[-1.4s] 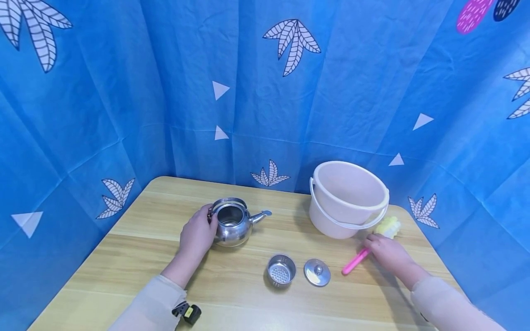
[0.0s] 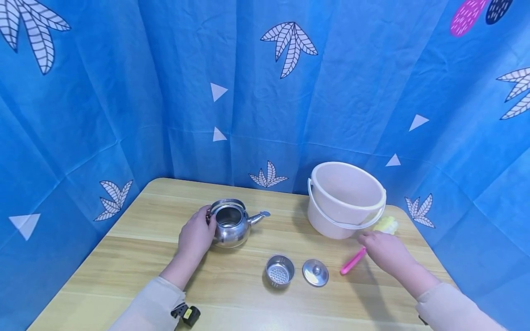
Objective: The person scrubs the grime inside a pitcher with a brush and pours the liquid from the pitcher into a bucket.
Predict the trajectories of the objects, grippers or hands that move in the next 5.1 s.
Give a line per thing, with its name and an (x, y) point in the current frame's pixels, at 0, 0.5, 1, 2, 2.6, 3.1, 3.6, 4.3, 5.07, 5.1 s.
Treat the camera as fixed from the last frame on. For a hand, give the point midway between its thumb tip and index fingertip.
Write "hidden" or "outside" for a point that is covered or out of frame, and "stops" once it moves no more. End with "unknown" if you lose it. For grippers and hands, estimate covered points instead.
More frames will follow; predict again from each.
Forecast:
right hand: (363, 246) (355, 245) (343, 241) (312, 237) (296, 233) (282, 225) (273, 222) (265, 217) (257, 220) (257, 220)

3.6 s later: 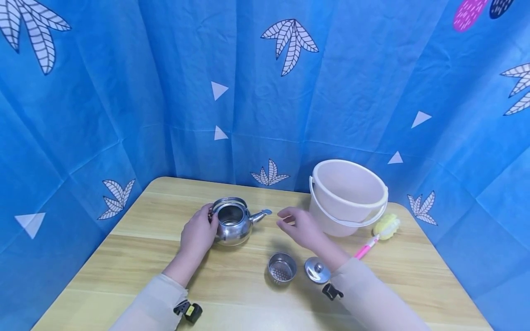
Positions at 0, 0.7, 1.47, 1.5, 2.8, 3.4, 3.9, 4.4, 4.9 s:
left hand: (209, 210) (209, 210) (209, 209) (209, 209) (210, 209) (211, 209) (212, 209) (215, 207) (219, 203)
right hand: (274, 220) (267, 215) (259, 218) (258, 218) (249, 219) (248, 221) (250, 221) (253, 221) (256, 219)

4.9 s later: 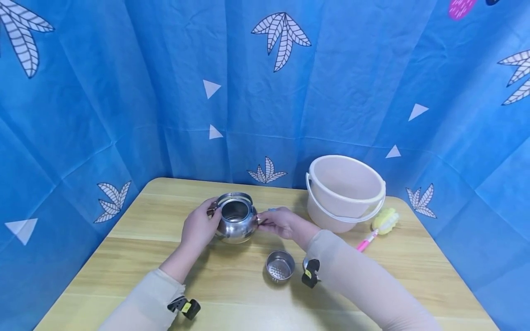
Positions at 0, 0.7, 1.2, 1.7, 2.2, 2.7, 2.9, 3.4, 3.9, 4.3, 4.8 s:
stainless steel teapot: (237, 219) (242, 212) (250, 202) (258, 192) (267, 183) (279, 174) (283, 170) (296, 162) (305, 160) (315, 159) (324, 157)
left hand: (214, 203) (221, 196) (229, 186) (237, 176) (247, 166) (259, 158) (263, 154) (276, 146) (287, 144) (296, 142) (305, 144)
right hand: (253, 218) (261, 211) (270, 204) (279, 196) (289, 186) (300, 177) (305, 173) (317, 165) (328, 162) (338, 162) (347, 160)

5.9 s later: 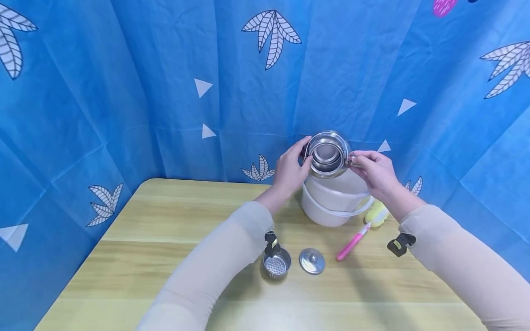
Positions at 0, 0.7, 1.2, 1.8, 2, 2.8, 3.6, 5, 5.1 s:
stainless steel teapot: (327, 154) (331, 154) (335, 155) (337, 156) stops
left hand: (308, 145) (311, 148) (313, 152) stops
right hand: (349, 156) (353, 158) (355, 160) (357, 161) (358, 161) (358, 163) stops

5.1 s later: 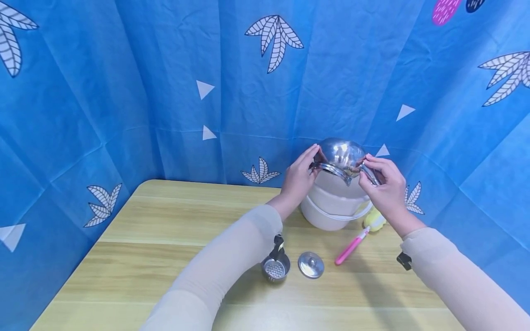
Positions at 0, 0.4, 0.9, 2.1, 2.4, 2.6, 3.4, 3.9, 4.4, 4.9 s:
stainless steel teapot: (340, 158) (342, 155) (343, 152) (344, 149) (344, 147) (344, 147) (347, 143) stops
left hand: (316, 158) (318, 155) (319, 152) (320, 149) (320, 147) stops
right hand: (362, 167) (365, 164) (365, 161) (365, 157) (366, 156) (366, 156) (370, 154) unknown

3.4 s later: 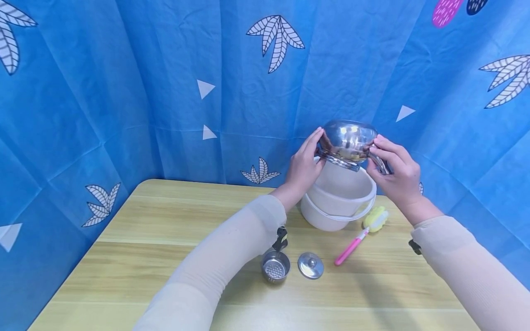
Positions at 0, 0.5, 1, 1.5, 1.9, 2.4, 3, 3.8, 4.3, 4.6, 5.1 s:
stainless steel teapot: (347, 143) (347, 142) (347, 142) (347, 144) (346, 144) (344, 149) (342, 151) (341, 153) (339, 155) stops
left hand: (322, 143) (322, 143) (322, 143) (322, 144) (320, 145) (320, 148) (319, 150) (318, 152) stops

